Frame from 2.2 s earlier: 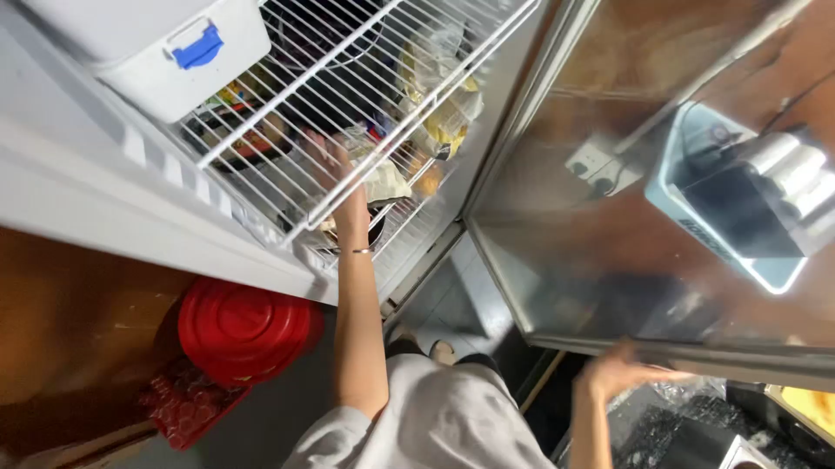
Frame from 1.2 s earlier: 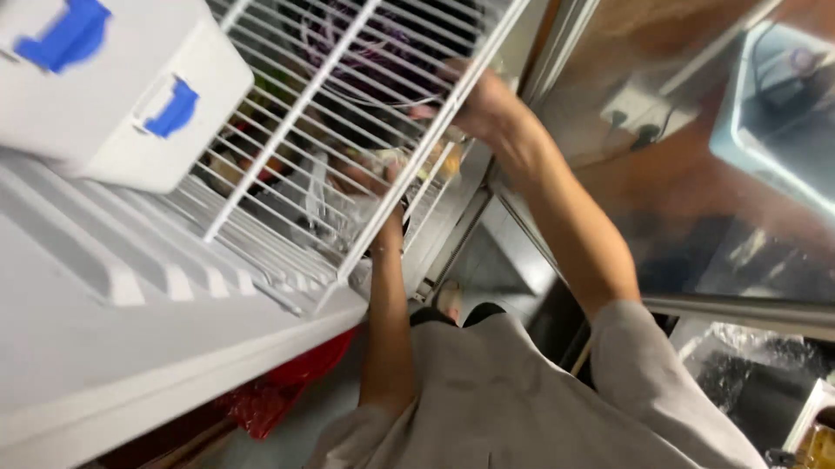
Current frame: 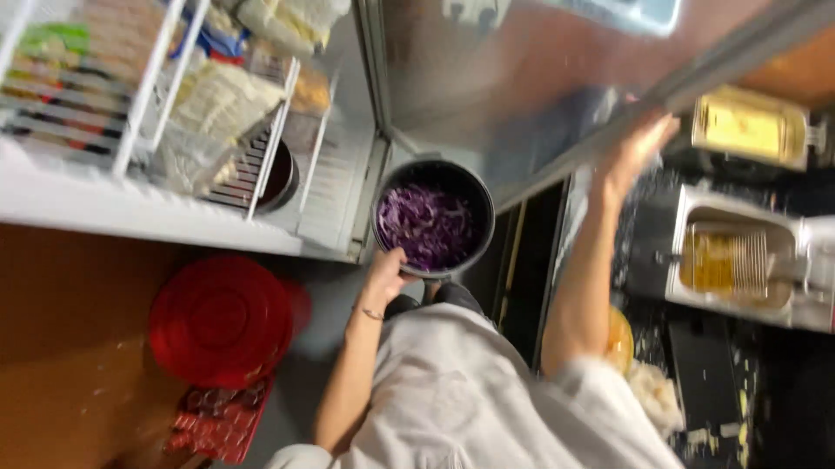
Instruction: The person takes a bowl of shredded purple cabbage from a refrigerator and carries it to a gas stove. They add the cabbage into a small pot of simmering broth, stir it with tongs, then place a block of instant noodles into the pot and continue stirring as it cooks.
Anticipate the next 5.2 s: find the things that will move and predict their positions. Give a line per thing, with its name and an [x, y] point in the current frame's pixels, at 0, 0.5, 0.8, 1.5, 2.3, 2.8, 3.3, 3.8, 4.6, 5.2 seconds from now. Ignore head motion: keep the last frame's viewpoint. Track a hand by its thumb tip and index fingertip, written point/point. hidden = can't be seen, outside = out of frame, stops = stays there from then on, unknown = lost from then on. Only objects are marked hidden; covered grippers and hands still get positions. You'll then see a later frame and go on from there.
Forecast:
black pot of shredded purple cabbage: [433, 218] [436, 249] [448, 246] [507, 358] outside outside outside outside outside outside
glass refrigerator door: [548, 85] [413, 107] [377, 311] stops
handful of shredded purple cabbage: hidden hidden hidden [496, 370] outside outside outside outside outside outside
left hand: [406, 253]/[409, 240] [404, 278]/[417, 270] [406, 271]/[411, 253] [446, 351]/[465, 323] [460, 440]/[490, 399] outside/[475, 455] outside outside outside outside
right hand: [656, 116]/[682, 104] [476, 195]/[480, 172] [422, 291]/[445, 231] [486, 390]/[500, 356] outside outside outside outside outside outside

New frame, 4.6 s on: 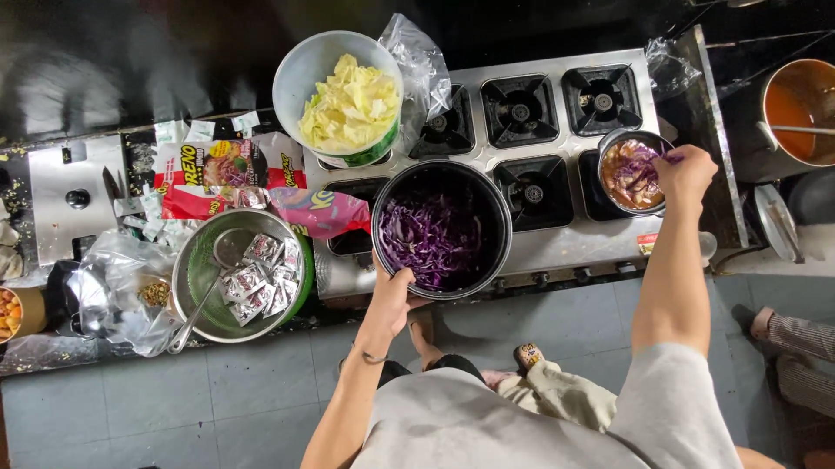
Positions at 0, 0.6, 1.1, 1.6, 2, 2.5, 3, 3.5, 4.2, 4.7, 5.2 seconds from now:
black pot of shredded purple cabbage: [441, 229] [437, 233] [433, 264] [420, 212] [422, 189] [412, 189] [420, 187] stops
strip of purple cabbage: hidden hidden hidden hidden hidden hidden hidden [428, 174] [333, 262] [321, 260] [377, 275]
left hand: [413, 277]/[385, 237] [410, 284]/[382, 243] [408, 307]/[371, 270] [391, 238]/[374, 204] [406, 224]/[374, 195] [399, 224]/[372, 202] [398, 243]/[382, 221] [378, 244]/[369, 223] [335, 269]/[337, 261] [324, 265]/[317, 266] [380, 274]/[378, 280]
right hand: [658, 160]/[671, 153] [676, 160]/[680, 146] [478, 281]/[475, 282] [472, 236]/[468, 231] [465, 217]/[466, 204] [455, 189]/[473, 165] [406, 159]/[397, 151] [452, 165]/[457, 162] [344, 264]/[335, 251] [328, 263]/[327, 256] [381, 280]/[386, 276]

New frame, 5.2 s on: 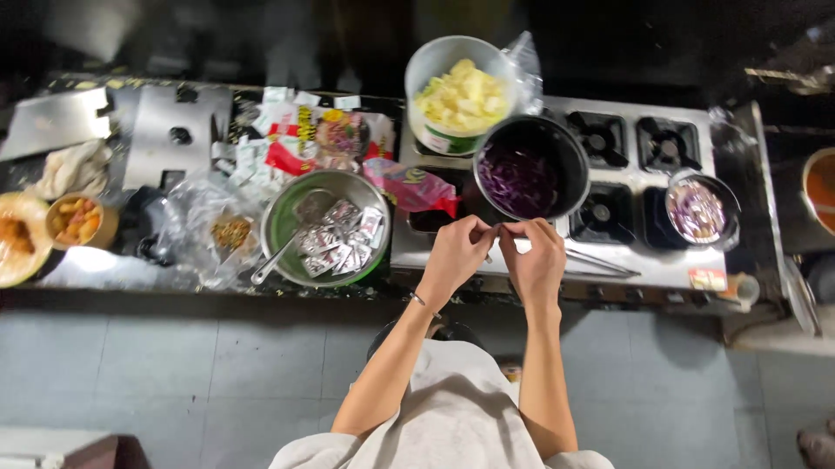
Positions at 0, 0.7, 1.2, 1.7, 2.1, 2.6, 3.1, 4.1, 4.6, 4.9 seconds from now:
metal tongs: [594, 264] [594, 264] [594, 264] [594, 264] [594, 264] [594, 264] [594, 264] [693, 349] [729, 287] [741, 233]
strip of purple cabbage: [497, 228] [558, 240] [628, 236] [660, 262] [666, 276] [755, 237] hidden hidden hidden hidden
left hand: [498, 229]/[490, 237] [558, 234]/[563, 239] [628, 240]/[634, 231] [654, 261]/[650, 257] [653, 271]/[648, 272] [636, 269]/[638, 267] [691, 200]/[687, 189] [616, 236]/[620, 236] [626, 240]/[632, 238] [653, 216]/[653, 212]
right hand: [504, 229]/[510, 226] [640, 256]/[647, 259] [703, 234]/[701, 226] [674, 267]/[677, 264] [684, 281]/[688, 275] [751, 238]/[761, 227] [649, 281]/[652, 274] [645, 373]/[658, 382] [678, 307]/[697, 309] [689, 252]/[700, 250]

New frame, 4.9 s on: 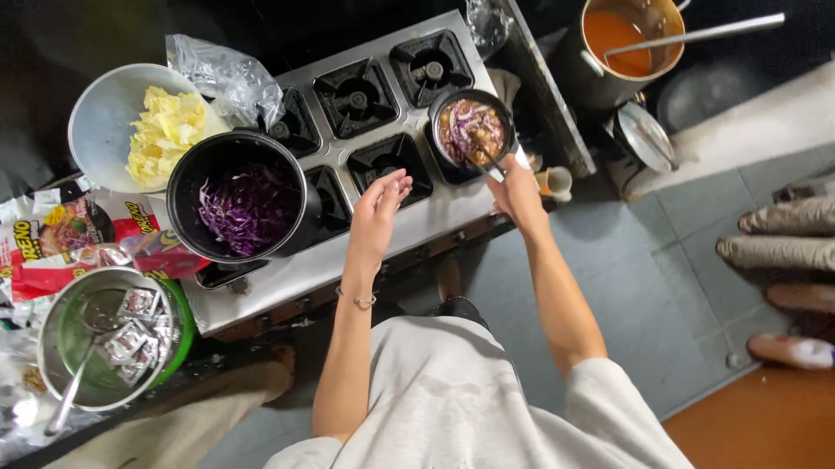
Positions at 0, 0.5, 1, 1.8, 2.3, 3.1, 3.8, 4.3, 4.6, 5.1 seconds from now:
metal tongs: [489, 156] [555, 136] [539, 151] [548, 137] [548, 134] [530, 143] [539, 147] [553, 127] [565, 140] [531, 126]
left hand: [394, 183]/[405, 173] [430, 166]/[435, 157] [431, 167]/[434, 158] [445, 167]/[445, 158] [447, 165]/[446, 155] [454, 171]/[453, 162] [440, 172]/[440, 163] stops
right hand: [489, 179]/[498, 171] [524, 177]/[533, 169] [505, 197]/[510, 182] [516, 183]/[520, 170] [513, 180]/[518, 166] [506, 192]/[517, 176] [506, 193]/[514, 178] [519, 170]/[533, 157] [523, 186]/[529, 177] [496, 164]/[509, 149]

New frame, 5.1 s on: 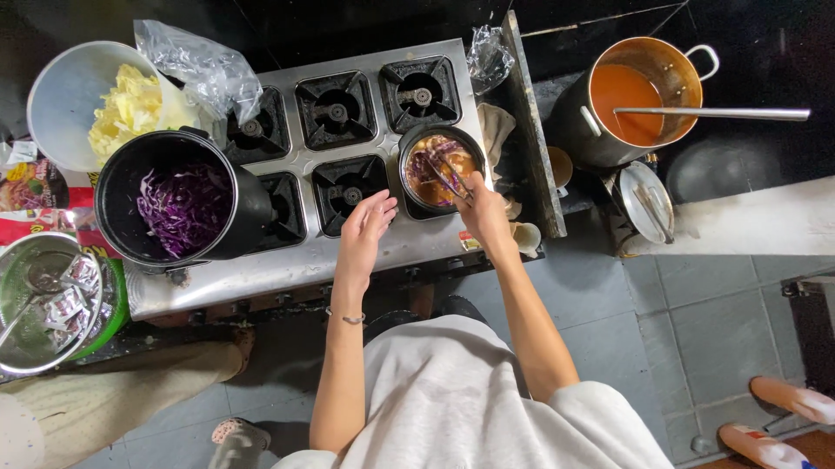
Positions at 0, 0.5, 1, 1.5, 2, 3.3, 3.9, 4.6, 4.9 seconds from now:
metal tongs: [451, 180] [470, 216] [483, 197] [493, 201] [466, 194] [452, 196] [428, 210] [430, 214] [424, 200]
left hand: [377, 204]/[386, 193] [381, 202]/[391, 191] [379, 201]/[389, 190] [374, 200]/[384, 189] [374, 203]/[385, 191] [291, 207]/[312, 200] [275, 214]/[299, 205] [264, 218]/[288, 209] [268, 221]/[293, 212]
right hand: [455, 198]/[471, 186] [472, 237]/[486, 233] [486, 220]/[499, 211] [497, 225]/[512, 214] [474, 217]/[486, 209] [452, 224]/[469, 221] [425, 234]/[444, 228] [431, 238]/[449, 237] [423, 217]/[439, 213]

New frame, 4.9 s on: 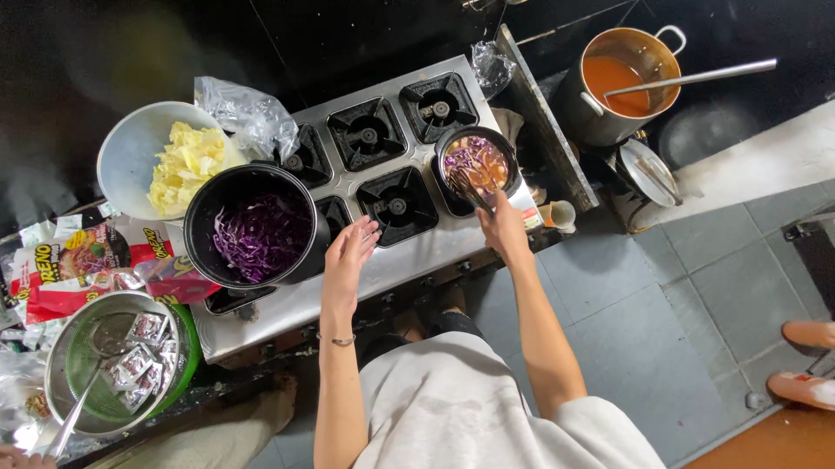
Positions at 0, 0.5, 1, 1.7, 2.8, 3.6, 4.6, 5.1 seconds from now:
metal tongs: [475, 194] [505, 196] [498, 185] [405, 186] [193, 131] [487, 147] [497, 191] [493, 194]
bunch of pale yellow cabbage leaves: hidden hidden hidden hidden [127, 134] [419, 124] [488, 168] [484, 162]
left hand: [355, 228]/[368, 221] [353, 224]/[364, 217] [364, 215]/[376, 204] [341, 227]/[351, 211] [132, 294]/[151, 268] [272, 229]/[289, 211] [407, 206]/[412, 192] [418, 202]/[423, 190]
right hand: [477, 209]/[491, 203] [506, 217]/[523, 216] [504, 211]/[514, 210] [429, 213]/[437, 186] [213, 135]/[222, 122] [511, 165]/[519, 162] [509, 212]/[521, 199] [503, 220]/[510, 206]

